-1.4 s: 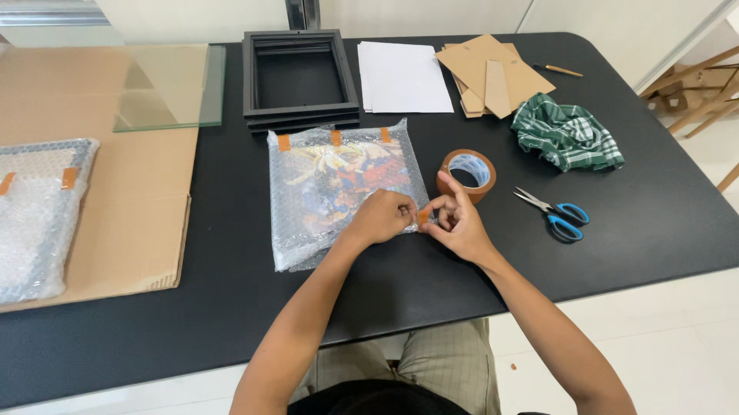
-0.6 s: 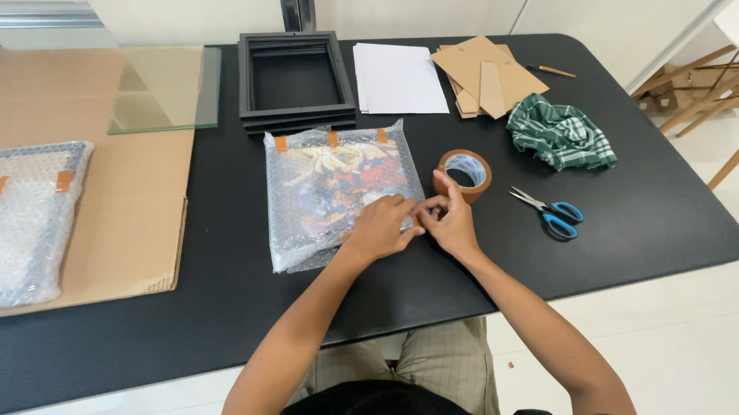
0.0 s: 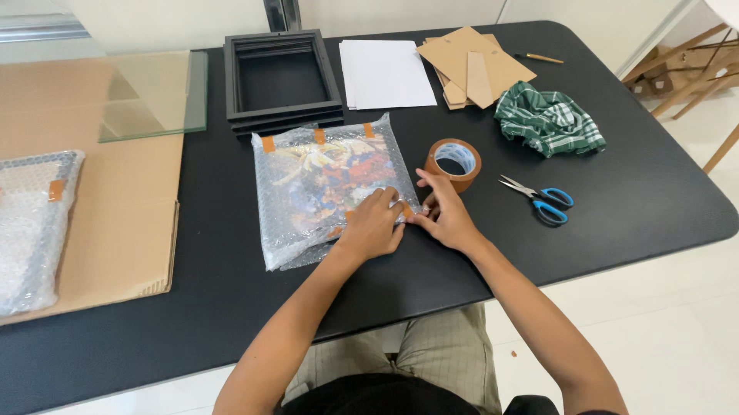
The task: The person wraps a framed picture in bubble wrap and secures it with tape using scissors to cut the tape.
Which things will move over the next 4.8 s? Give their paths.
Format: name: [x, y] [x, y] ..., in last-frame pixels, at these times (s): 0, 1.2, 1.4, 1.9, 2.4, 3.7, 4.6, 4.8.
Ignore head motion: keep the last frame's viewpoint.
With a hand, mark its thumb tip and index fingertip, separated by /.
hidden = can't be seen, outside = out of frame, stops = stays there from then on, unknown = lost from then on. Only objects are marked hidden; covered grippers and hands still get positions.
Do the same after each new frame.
roll of brown packing tape: [453, 165] [342, 146] [325, 146] [335, 157] [339, 161] [352, 178] [503, 206] [504, 206]
left hand: [403, 226]/[401, 209] [346, 164]/[340, 149] [327, 162]/[323, 143] [344, 178]/[339, 160] [349, 179]/[340, 164] [351, 162]/[347, 162] [512, 172]/[512, 177] [507, 182]/[513, 176]
right hand: [409, 216]/[420, 169] [360, 174]/[373, 119] [344, 164]/[348, 128] [366, 161]/[365, 156] [372, 162]/[372, 166] [352, 165]/[360, 165] [564, 181]/[565, 161] [554, 210]/[553, 194]

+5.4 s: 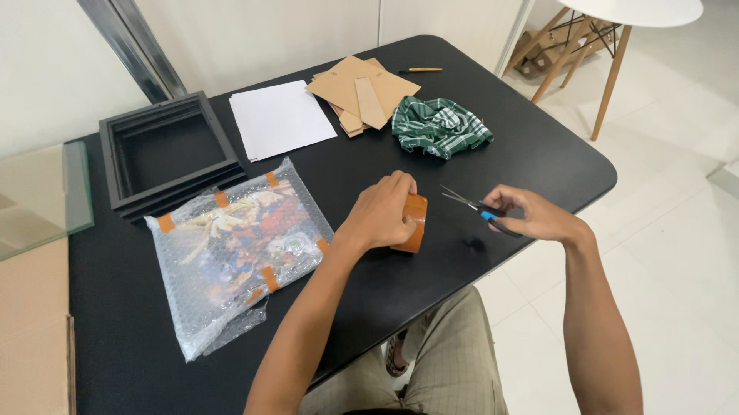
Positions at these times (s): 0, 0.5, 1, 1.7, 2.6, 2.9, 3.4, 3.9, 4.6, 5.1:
roll of brown packing tape: [408, 222] [408, 224] [408, 224] [409, 227] [412, 226] [412, 226] [415, 235] [408, 212] [393, 199] [393, 199]
blue-handled scissors: [484, 211] [456, 209] [464, 208] hidden [459, 212] stops
short strip of brown tape: hidden hidden hidden hidden hidden hidden [441, 181] [425, 172] [263, 225] [193, 259]
left hand: [407, 223]/[412, 196] [407, 224]/[413, 196] [408, 228]/[409, 197] [407, 231]/[413, 199] [404, 226]/[392, 189] [403, 226]/[390, 188] [403, 248]/[399, 199] [374, 240]/[360, 191] [228, 264]/[220, 247] [178, 259]/[181, 259]
right hand: [490, 226]/[485, 215] [466, 225]/[459, 209] [471, 228]/[468, 209] [413, 199]/[413, 199] [404, 201]/[405, 201] [404, 198]/[411, 201] [428, 181]/[430, 182] [393, 206]/[427, 158] [264, 250]/[251, 219] [192, 277]/[183, 262]

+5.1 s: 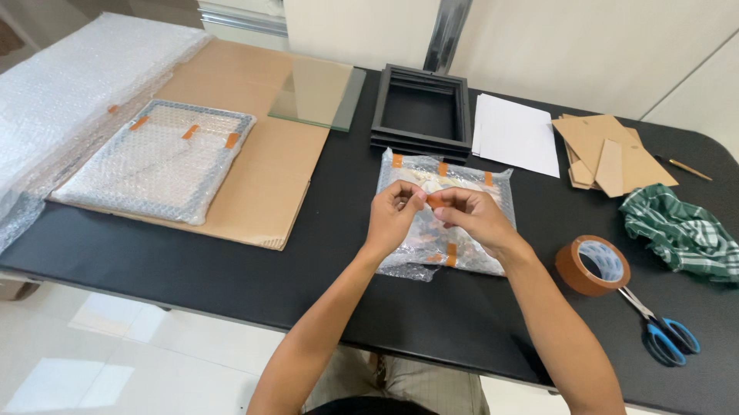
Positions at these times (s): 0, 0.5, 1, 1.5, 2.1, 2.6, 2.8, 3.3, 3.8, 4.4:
short strip of brown tape: [435, 201] [410, 194] [430, 178] [387, 231] [397, 241] [396, 205] [394, 243] [387, 232] [386, 232] [385, 241]
left hand: [425, 194]/[424, 195] [394, 193]/[397, 197] [408, 242]/[398, 208] [382, 255]/[377, 249] [379, 247]/[376, 246] [381, 237]/[381, 237] stops
right hand: [431, 213]/[428, 198] [428, 191]/[429, 183] [445, 171]/[448, 173] [400, 276]/[400, 237] [397, 261]/[399, 241] [399, 233]/[403, 203] [392, 230]/[400, 228] [377, 245]/[390, 230] [385, 242]/[388, 227] [390, 232]/[384, 214]

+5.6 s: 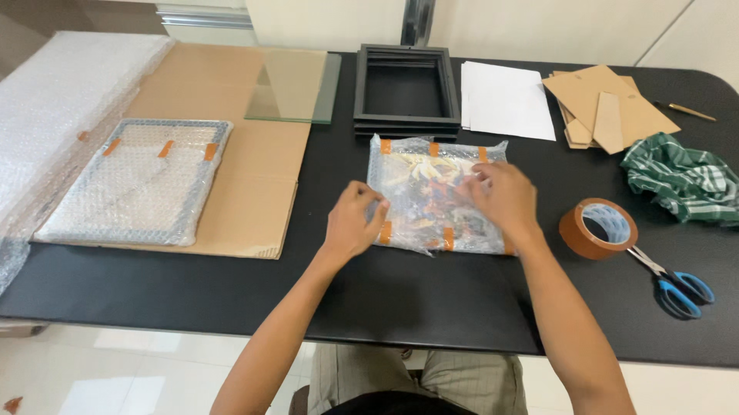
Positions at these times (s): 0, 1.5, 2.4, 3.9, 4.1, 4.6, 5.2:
bubble-wrapped framed picture: [440, 196] [441, 187] [448, 160] [282, 159] [280, 164] [218, 184] [135, 176]
short strip of brown tape: [508, 246] hidden [488, 239] hidden hidden hidden hidden
short strip of brown tape: [385, 232] hidden [353, 219] hidden hidden hidden hidden
left hand: [386, 207]/[381, 205] [365, 171]/[358, 180] [354, 175]/[353, 150] [306, 224]/[288, 205] [283, 230]/[266, 219] [155, 224]/[152, 219] [44, 224]/[55, 243]
right hand: [468, 181]/[471, 174] [510, 177]/[519, 170] [527, 183]/[544, 144] [307, 244]/[302, 214] [317, 244]/[320, 175] [276, 128]/[278, 134] [185, 121]/[216, 121]

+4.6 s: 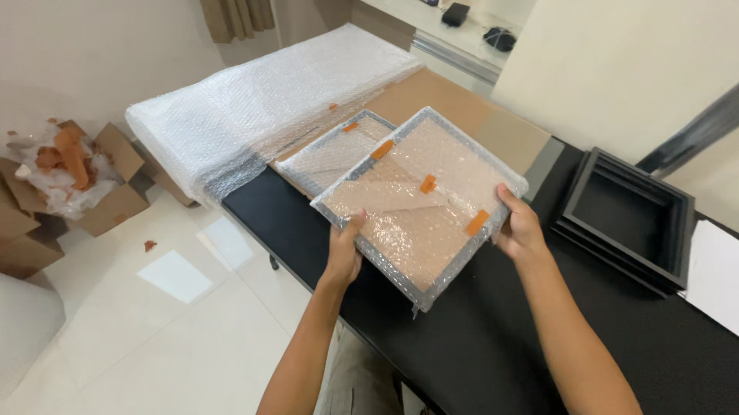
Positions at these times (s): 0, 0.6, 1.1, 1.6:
bubble-wrapped framed picture: [420, 202] [359, 156] [359, 163] [363, 161]
left hand: [366, 208]/[357, 198] [290, 159]/[285, 175] [298, 162]/[287, 177] [281, 160]/[279, 180]
right hand: [498, 185]/[488, 187] [418, 136]/[435, 145] [423, 147]/[453, 141] [446, 158]/[465, 152]

